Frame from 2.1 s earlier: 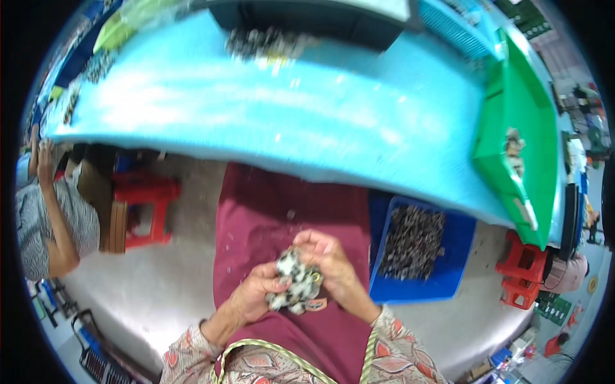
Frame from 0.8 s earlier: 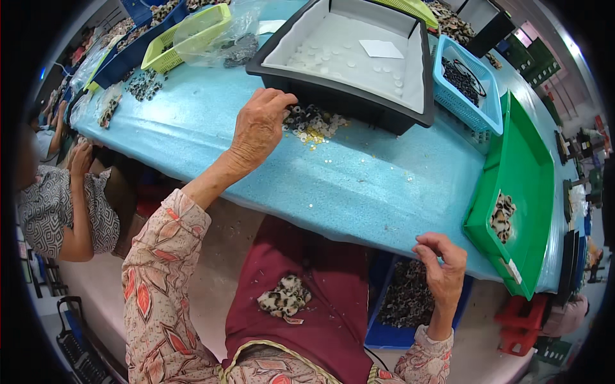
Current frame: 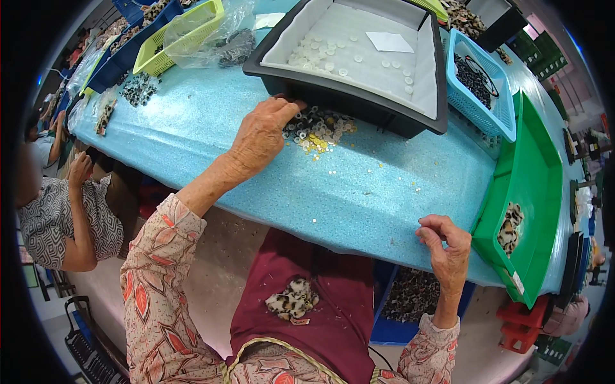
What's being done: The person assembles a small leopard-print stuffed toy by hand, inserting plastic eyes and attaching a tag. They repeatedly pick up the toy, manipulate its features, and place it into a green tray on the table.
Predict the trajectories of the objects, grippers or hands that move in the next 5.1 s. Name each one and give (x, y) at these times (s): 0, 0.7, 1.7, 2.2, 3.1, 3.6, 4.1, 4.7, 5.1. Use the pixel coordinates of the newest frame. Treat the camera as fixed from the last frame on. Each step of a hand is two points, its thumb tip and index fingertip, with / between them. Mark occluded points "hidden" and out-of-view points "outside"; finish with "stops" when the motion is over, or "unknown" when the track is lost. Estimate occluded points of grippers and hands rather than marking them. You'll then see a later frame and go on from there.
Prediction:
left hand: (281, 117)/(300, 106) (302, 133)/(321, 121) (326, 135)/(329, 132) (310, 138)/(309, 134) (322, 144)/(321, 140) (328, 139)/(334, 127) (274, 141)/(273, 133) (293, 152)/(295, 143) (302, 161)/(305, 149)

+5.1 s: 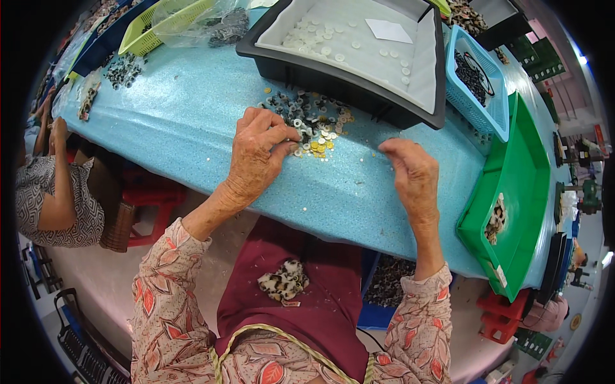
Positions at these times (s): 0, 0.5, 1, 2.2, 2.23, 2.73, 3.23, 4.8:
black plastic toy eye: hidden (375, 154) (357, 130) (344, 142) (344, 144) (343, 144) (343, 147) (368, 154)
small yellow washer: hidden hidden (299, 155) (328, 133) (328, 133) (340, 140) (343, 142) hidden
left hand: (290, 146)/(294, 135) (277, 143)/(282, 134) (290, 157)/(292, 149) (322, 128)/(322, 136) (324, 128)/(324, 137) (336, 136)/(339, 139) (338, 147)/(337, 141) (342, 148)/(338, 147)
right hand: (392, 151)/(387, 144) (388, 140)/(384, 130) (359, 130)/(353, 125) (354, 144)/(347, 137) (353, 145)/(346, 138) (351, 144)/(347, 136) (350, 146)/(345, 137) (370, 153)/(365, 146)

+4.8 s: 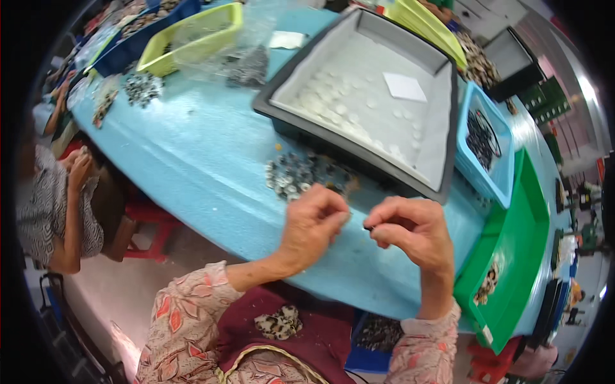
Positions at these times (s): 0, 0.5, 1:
right hand: (371, 229)/(366, 221) outside/(253, 0) (417, 229)/(415, 223)

